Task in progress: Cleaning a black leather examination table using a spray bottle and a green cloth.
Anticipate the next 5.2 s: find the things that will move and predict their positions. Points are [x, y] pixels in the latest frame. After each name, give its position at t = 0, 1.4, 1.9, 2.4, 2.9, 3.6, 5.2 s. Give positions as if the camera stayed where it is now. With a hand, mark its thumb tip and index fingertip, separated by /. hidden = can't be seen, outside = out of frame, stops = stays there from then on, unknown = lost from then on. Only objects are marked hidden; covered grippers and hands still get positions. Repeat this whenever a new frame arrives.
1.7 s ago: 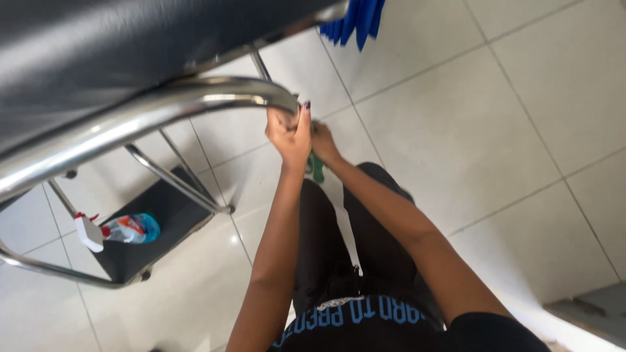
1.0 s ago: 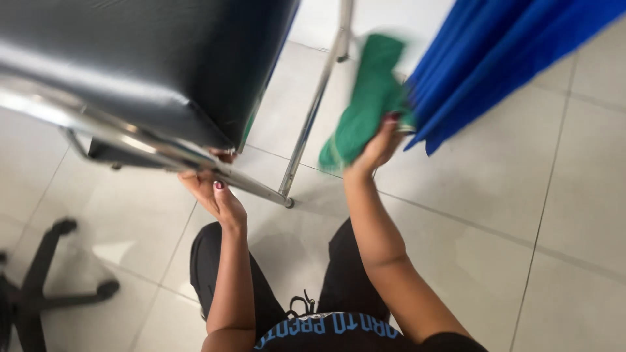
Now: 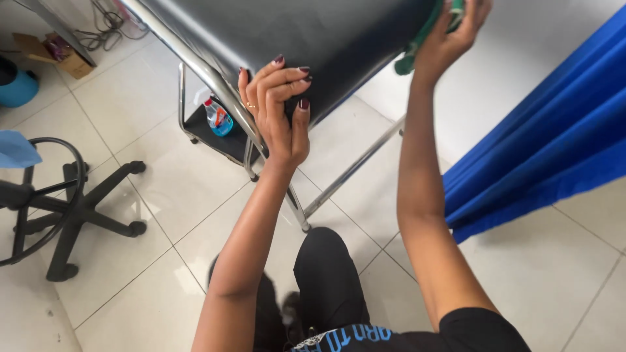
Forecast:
green cleaning cloth: [426, 35] [335, 50] outside outside outside hidden [458, 20]
left hand: [302, 99]/[304, 86] [287, 133]/[252, 115] [335, 85]/[303, 74] [300, 78]/[284, 80] [330, 68]/[284, 68] [319, 68]/[307, 66] [306, 92]/[300, 85]
right hand: [442, 13]/outside [332, 68]/[335, 64] [411, 23]/[411, 17] outside outside unknown

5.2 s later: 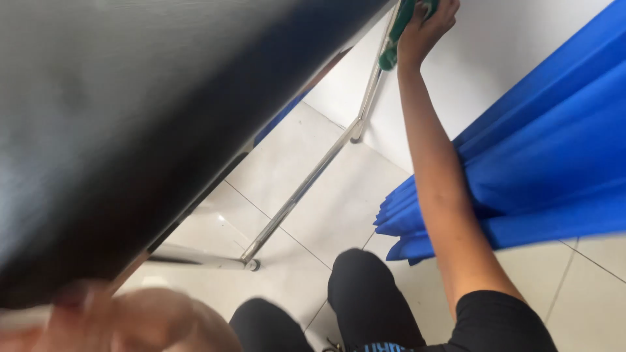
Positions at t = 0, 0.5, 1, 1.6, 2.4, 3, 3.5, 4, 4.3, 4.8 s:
green cleaning cloth: [399, 31] [371, 74] [367, 73] [278, 202] [321, 175] [303, 224] [256, 244] [236, 242] [298, 176] [279, 203]
left hand: [117, 249]/[94, 247] [299, 187]/[298, 170] [303, 215]/[286, 192] [283, 219]/[271, 194] [255, 245]/[257, 227] [250, 246]/[261, 230] [242, 245]/[249, 220] [262, 238]/[269, 217] [238, 248]/[246, 229] [227, 253]/[233, 247]
right hand: [426, 5]/outside [357, 92]/[352, 84] [374, 72]/[388, 63] [288, 201]/[280, 202] [326, 173]/[321, 171] [303, 214]/[300, 217] [266, 236]/[255, 238] [260, 238]/[267, 217] [300, 184]/[295, 176] [292, 211]/[281, 207]

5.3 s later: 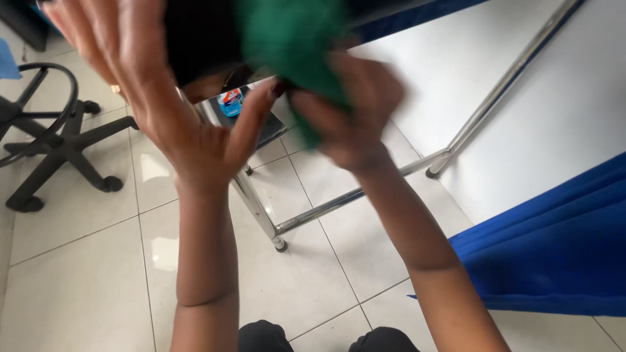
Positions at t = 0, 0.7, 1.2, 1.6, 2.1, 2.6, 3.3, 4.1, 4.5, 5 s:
green cleaning cloth: [291, 54] [242, 50] outside outside outside outside outside outside outside outside
left hand: [259, 102]/[127, 29] [174, 16]/[171, 20] [203, 51]/[189, 19] outside unknown
right hand: [318, 102]/[318, 88] [305, 106]/[297, 57] outside outside outside outside outside outside outside outside

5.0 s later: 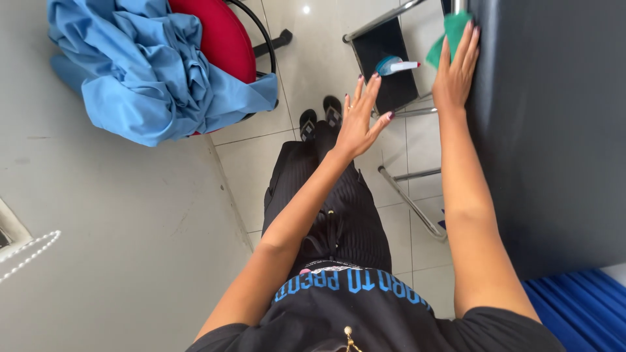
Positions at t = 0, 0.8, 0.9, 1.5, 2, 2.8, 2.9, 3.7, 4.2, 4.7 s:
green cleaning cloth: [449, 41] outside outside outside outside outside outside hidden hidden hidden
left hand: [394, 116]/[379, 78] outside outside outside outside unknown
right hand: [451, 63]/[449, 39] outside outside outside outside outside outside outside unknown

